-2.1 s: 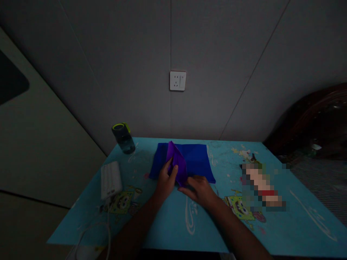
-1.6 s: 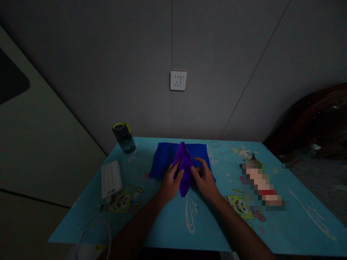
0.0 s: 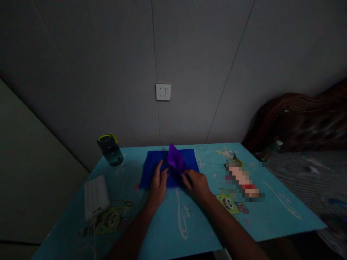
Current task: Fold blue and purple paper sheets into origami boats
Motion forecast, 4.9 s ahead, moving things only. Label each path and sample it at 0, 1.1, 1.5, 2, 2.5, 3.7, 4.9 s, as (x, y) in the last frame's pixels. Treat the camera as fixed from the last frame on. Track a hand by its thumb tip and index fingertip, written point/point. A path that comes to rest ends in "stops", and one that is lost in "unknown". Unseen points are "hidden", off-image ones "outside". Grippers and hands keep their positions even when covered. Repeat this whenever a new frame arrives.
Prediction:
purple origami boat: (177, 162) (207, 156) stops
dark blue paper sheet: (169, 169) (169, 169) (169, 169) (169, 169) (169, 169) (173, 176) (167, 162)
left hand: (164, 171)/(163, 161) (173, 180)/(177, 178) (162, 174)/(163, 168) (155, 172)/(151, 166) (155, 171)/(150, 165) (150, 166)/(145, 157) (159, 164)/(162, 162)
right hand: (183, 175)/(183, 175) (208, 175)/(204, 170) (202, 174)/(200, 171) (193, 178)/(197, 167) (192, 179)/(192, 166) (199, 184)/(197, 170) (179, 178)/(174, 168)

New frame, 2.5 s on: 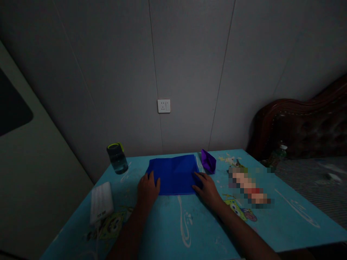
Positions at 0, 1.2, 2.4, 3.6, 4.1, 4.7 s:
dark blue paper sheet: (173, 174) (175, 180) (169, 167) (173, 167) (169, 165) (178, 163)
left hand: (157, 177)/(152, 172) (153, 172)/(148, 164) (161, 168)/(164, 168) (177, 183)/(171, 167) (163, 171)/(163, 172) (176, 178)/(177, 172)
right hand: (194, 185)/(194, 172) (200, 187)/(197, 174) (179, 181)/(175, 171) (188, 176)/(182, 169) (182, 185)/(173, 180) (182, 173)/(185, 170)

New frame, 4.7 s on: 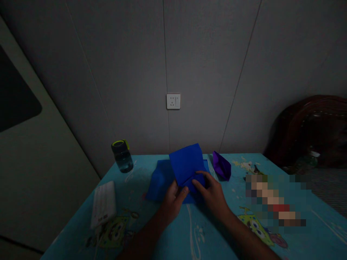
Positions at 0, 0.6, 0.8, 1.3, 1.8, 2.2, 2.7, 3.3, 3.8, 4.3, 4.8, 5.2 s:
dark blue paper sheet: (189, 168) (180, 187) (187, 200) (189, 193) (184, 195) (181, 200) (184, 203) (188, 176) (188, 177) (183, 173) stops
left hand: (187, 186)/(187, 177) (165, 170)/(163, 165) (180, 180)/(181, 171) (183, 184)/(185, 182) (183, 183)/(185, 180) (183, 184)/(185, 183) (183, 186)/(184, 184) (181, 179)/(179, 175) (188, 184)/(186, 182) (183, 179)/(182, 179) stops
right hand: (194, 180)/(196, 176) (211, 166)/(206, 165) (205, 172)/(195, 176) (197, 180)/(193, 175) (205, 194)/(185, 181) (196, 200)/(184, 181) (195, 183)/(194, 181) (194, 184)/(191, 176) (197, 182)/(197, 165) (192, 190)/(186, 174) (190, 193)/(185, 176) (183, 206)/(178, 182)

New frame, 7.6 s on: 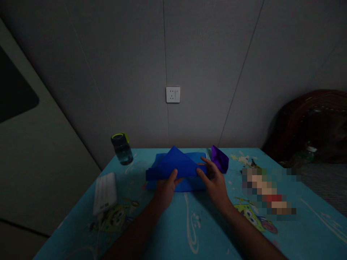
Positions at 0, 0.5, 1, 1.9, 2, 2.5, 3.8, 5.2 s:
dark blue paper sheet: (175, 165) (172, 166) (170, 167) (167, 171) (167, 171) (165, 176) (181, 155) (188, 159)
left hand: (177, 170)/(175, 163) (177, 169)/(178, 166) (179, 172)/(184, 169) (180, 173)/(188, 176) (180, 174)/(188, 176) (181, 175)/(188, 175) (170, 166)/(156, 152) (165, 164)/(166, 161)
right hand: (198, 168)/(201, 158) (203, 166)/(201, 167) (201, 167)/(199, 172) (197, 170)/(197, 169) (197, 171)/(196, 169) (194, 174)/(193, 169) (205, 164)/(204, 167) (213, 160)/(209, 160)

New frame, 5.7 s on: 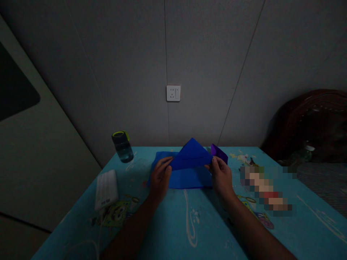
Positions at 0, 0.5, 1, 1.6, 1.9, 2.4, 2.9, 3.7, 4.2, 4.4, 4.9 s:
dark blue paper sheet: (191, 156) (189, 156) (187, 156) (183, 157) (184, 156) (188, 157) (187, 157) (189, 156) (188, 155) (188, 155) (183, 161)
left hand: (170, 166)/(174, 161) (171, 163)/(173, 166) (171, 162)/(174, 165) (167, 161)/(162, 153) (166, 160)/(167, 156) (175, 168)/(172, 156) (173, 168)/(172, 157) (174, 169)/(175, 158) (172, 169)/(172, 158) (172, 170)/(172, 159) (168, 172)/(168, 159)
right hand: (213, 158)/(210, 158) (213, 159)/(211, 158) (211, 159)/(209, 158) (207, 161)/(210, 153) (206, 160)/(206, 158) (212, 158)/(211, 154) (207, 162)/(208, 151) (212, 161)/(209, 154) (214, 164)/(210, 155) (214, 164)/(211, 155) (207, 168)/(201, 161)

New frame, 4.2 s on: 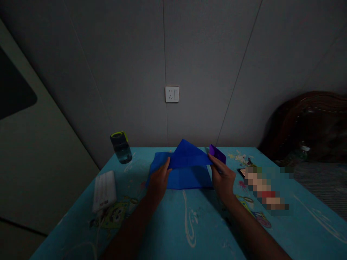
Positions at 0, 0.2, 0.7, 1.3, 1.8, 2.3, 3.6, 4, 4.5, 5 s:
dark blue paper sheet: (187, 155) (187, 155) (182, 162) (179, 163) (177, 168) (177, 170) (184, 166) (183, 167) (185, 169) (190, 168)
left hand: (171, 169)/(171, 159) (171, 170)/(171, 159) (166, 173)/(167, 159) (162, 174)/(164, 162) (168, 173)/(162, 164) (166, 170)/(168, 165) (181, 172)/(181, 170) (184, 173)/(181, 172) (186, 174)/(182, 179) (184, 178)/(189, 178)
right hand: (212, 165)/(209, 155) (212, 164)/(209, 155) (205, 168)/(199, 161) (201, 171)/(195, 165) (194, 177)/(189, 171) (190, 183)/(183, 175) (191, 170)/(195, 158) (193, 168)/(192, 171) (195, 166)/(195, 173) (199, 164)/(195, 167)

